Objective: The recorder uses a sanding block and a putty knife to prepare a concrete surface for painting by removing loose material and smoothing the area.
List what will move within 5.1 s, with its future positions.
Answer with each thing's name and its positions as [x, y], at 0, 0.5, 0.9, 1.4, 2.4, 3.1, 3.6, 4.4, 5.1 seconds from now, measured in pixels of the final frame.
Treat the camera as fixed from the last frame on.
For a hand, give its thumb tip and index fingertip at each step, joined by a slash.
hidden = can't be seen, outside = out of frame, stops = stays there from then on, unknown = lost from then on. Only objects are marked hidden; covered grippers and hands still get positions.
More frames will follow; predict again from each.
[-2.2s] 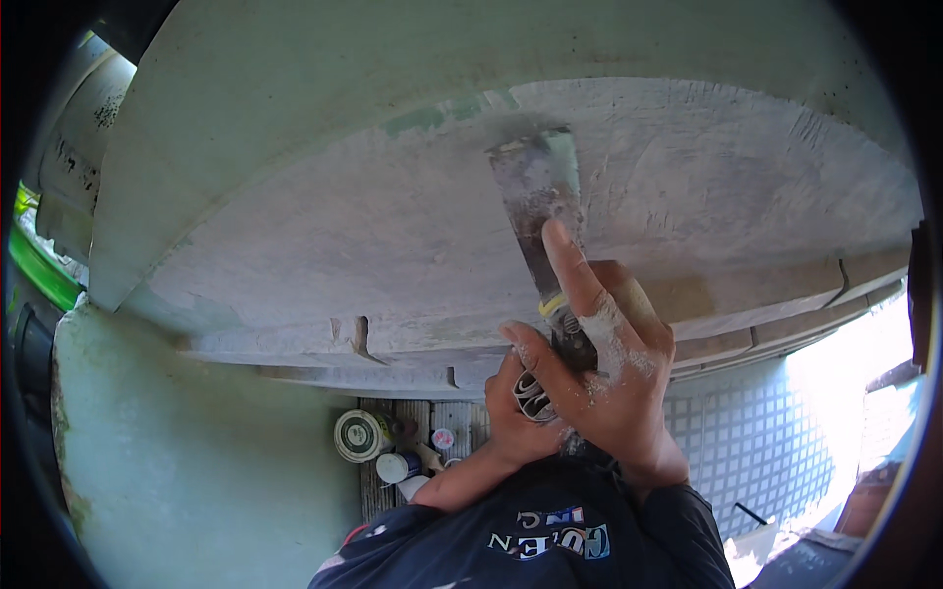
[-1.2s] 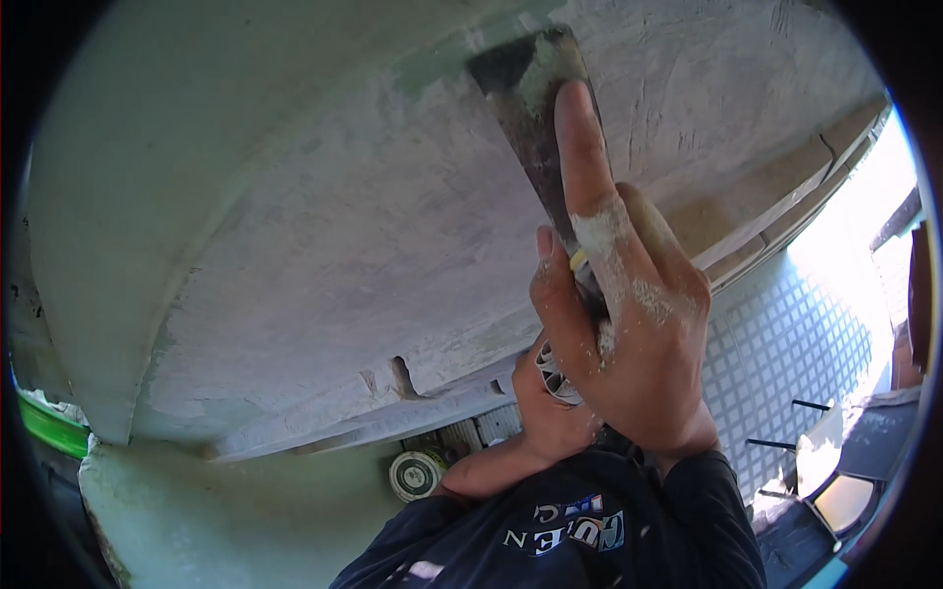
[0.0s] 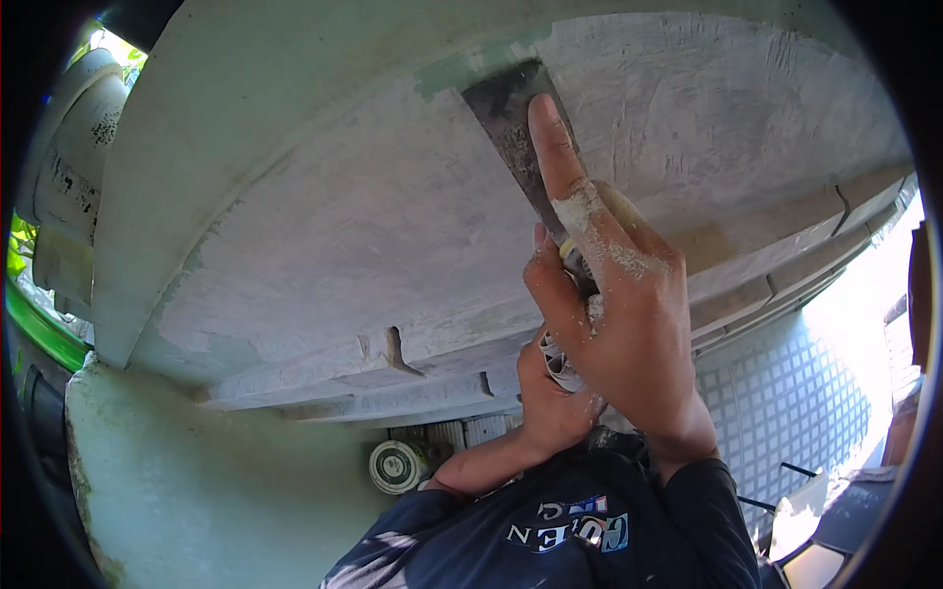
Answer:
metal putty knife: [548, 203] [543, 189] [538, 202] [539, 180] [546, 185] [545, 193] [539, 171] [542, 180] [548, 172]
crumpled roll of sandpaper: [560, 364] [552, 362] [549, 364] [554, 361] [556, 360] [553, 363] [545, 352] [546, 353] [555, 354]
right hand: [540, 258]/[540, 111] [546, 255]/[537, 109] [551, 252]/[533, 113] [535, 253]/[534, 89] [556, 243]/[544, 102] [553, 245]/[543, 103] [557, 233]/[539, 88] [564, 236]/[549, 95] [570, 235]/[556, 94]

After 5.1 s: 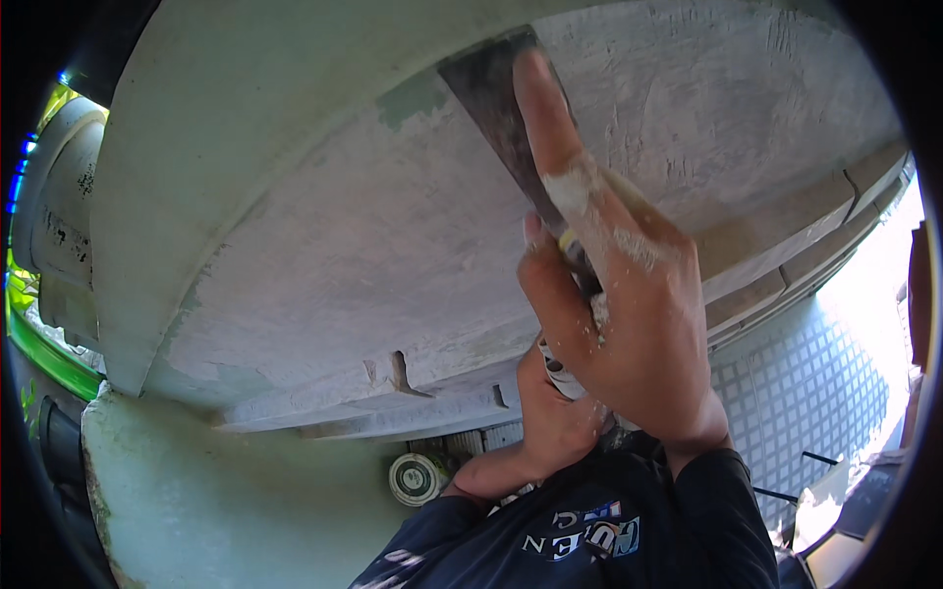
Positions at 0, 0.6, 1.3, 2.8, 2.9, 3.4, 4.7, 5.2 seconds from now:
metal putty knife: [538, 187] [532, 198] [544, 193] [513, 207] [505, 202] [516, 212] stops
crumpled roll of sandpaper: [558, 371] [564, 382] [569, 378] [560, 392] stops
left hand: [621, 370]/[598, 320] [622, 375]/[607, 330] [628, 381]/[611, 336] [614, 380]/[601, 342] [610, 383]/[599, 346] [611, 386]/[595, 345] [603, 380]/[585, 335] [612, 381]/[593, 337]
right hand: [564, 253]/[536, 107] [567, 263]/[521, 119] [568, 264]/[532, 118] [522, 267]/[502, 108] [519, 273]/[496, 109] [541, 271]/[496, 121] [539, 268]/[506, 121] [538, 263]/[505, 122]

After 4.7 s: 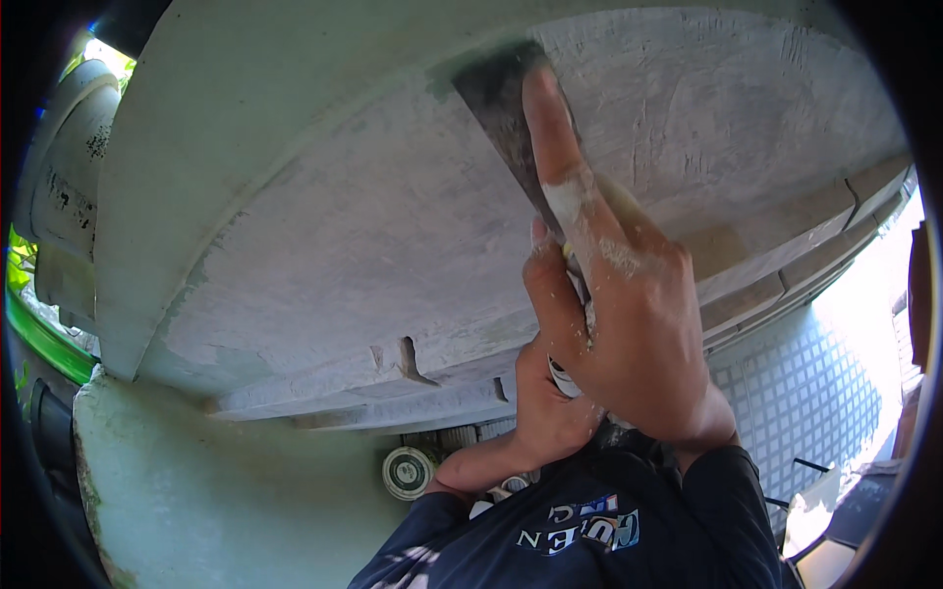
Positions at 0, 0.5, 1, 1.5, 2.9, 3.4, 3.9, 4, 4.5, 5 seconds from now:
metal putty knife: [541, 199] [547, 197] [535, 196] [537, 207] [567, 207] [584, 188] [605, 184] [596, 181] [550, 210] [528, 189]
crumpled roll of sandpaper: [563, 378] [570, 377] [568, 380] [562, 383] [574, 378] [573, 365] [591, 356] [585, 358] [569, 387] [555, 382]
left hand: [617, 369]/[600, 323] [625, 370]/[608, 326] [619, 377]/[606, 333] [615, 374]/[599, 329] [625, 376]/[611, 331] [628, 371]/[614, 316] [640, 370]/[629, 312] [639, 370]/[626, 308] [615, 372]/[607, 334] [606, 377]/[603, 340]
right hand: [562, 254]/[543, 106] [562, 248]/[542, 106] [562, 257]/[532, 115] [558, 256]/[535, 118] [575, 253]/[562, 131] [579, 240]/[577, 108] [599, 225]/[594, 101] [596, 230]/[586, 106] [564, 255]/[533, 138] [547, 255]/[516, 119]

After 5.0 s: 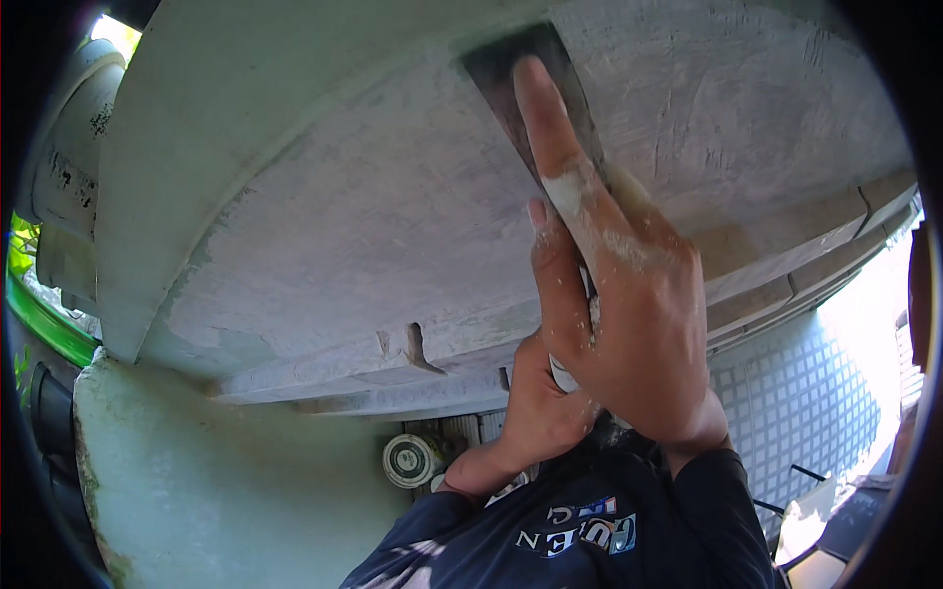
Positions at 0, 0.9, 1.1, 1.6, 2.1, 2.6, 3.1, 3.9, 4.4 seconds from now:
metal putty knife: [545, 177] [553, 180] [559, 210] [548, 179] [541, 208] [529, 188] [535, 216] [536, 193] [535, 208]
right hand: [562, 243]/[538, 104] [561, 236]/[532, 101] [563, 246]/[537, 122] [558, 231]/[529, 98] [552, 245]/[523, 117] [548, 242]/[515, 99] [551, 256]/[523, 129] [541, 254]/[523, 106] [555, 260]/[518, 127]

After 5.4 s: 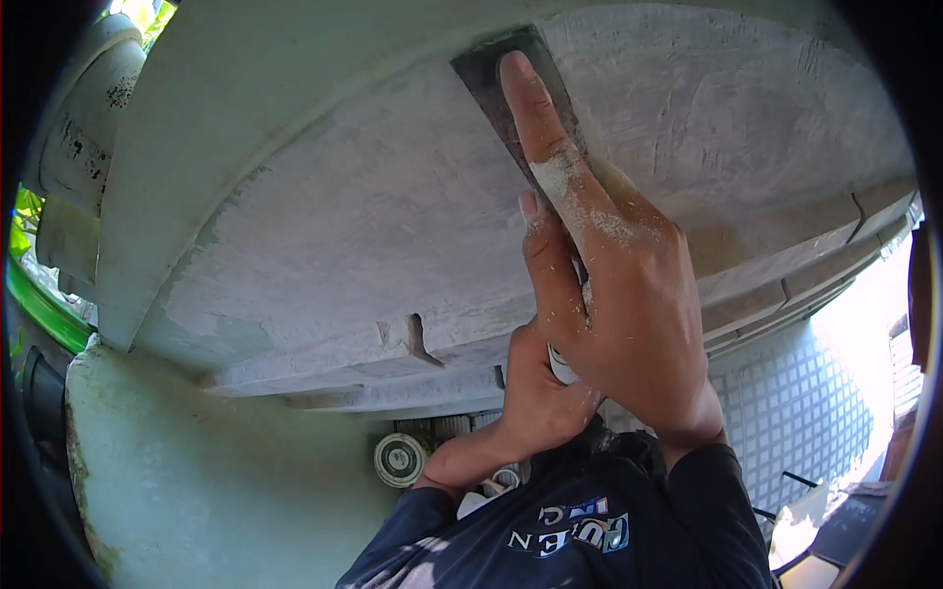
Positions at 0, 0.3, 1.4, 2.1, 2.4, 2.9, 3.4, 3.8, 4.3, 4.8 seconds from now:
metal putty knife: [535, 178] [537, 187] [549, 211] [554, 172] [560, 167] [552, 191] [552, 175] [548, 187] [542, 178] [538, 180]
left hand: [609, 363]/[605, 322] [607, 374]/[601, 333] [610, 372]/[600, 322] [622, 365]/[610, 315] [623, 363]/[613, 314] [623, 368]/[609, 320] [630, 372]/[615, 316] [627, 368]/[614, 315] [622, 363]/[612, 318] [614, 363]/[605, 317]
right hand: [554, 230]/[523, 101] [554, 237]/[529, 116] [557, 243]/[541, 121] [569, 220]/[544, 94] [570, 212]/[548, 87] [563, 226]/[540, 97] [563, 218]/[534, 88] [564, 222]/[537, 100] [552, 221]/[524, 90] [547, 223]/[521, 93]

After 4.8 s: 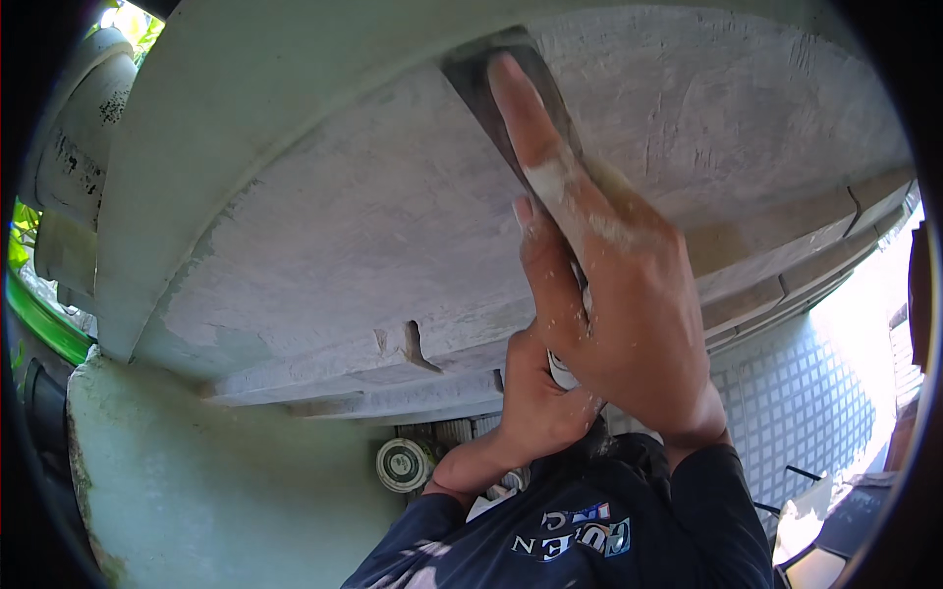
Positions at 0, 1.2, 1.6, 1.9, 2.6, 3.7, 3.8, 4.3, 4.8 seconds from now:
metal putty knife: [530, 181] [531, 180] [531, 185] [535, 187] [551, 244] [609, 212] [617, 207] [603, 218] [605, 241]
crumpled roll of sandpaper: [563, 373] [571, 372] [573, 372] [571, 371] [558, 364] [560, 348] [562, 345] [550, 352] [551, 377]
left hand: [612, 362]/[602, 316] [622, 364]/[613, 318] [624, 360]/[613, 316] [624, 363]/[612, 319] [603, 372]/[582, 325] [603, 361]/[604, 343] [603, 355]/[605, 335] [591, 361]/[583, 337] [590, 383]/[583, 361]
right hand: [540, 224]/[511, 95] [542, 231]/[515, 91] [554, 230]/[512, 109] [545, 226]/[510, 100] [554, 272]/[562, 162] [589, 115]/[589, 104] [590, 104]/[587, 109] [590, 138]/[602, 130] [585, 161]/[571, 181]

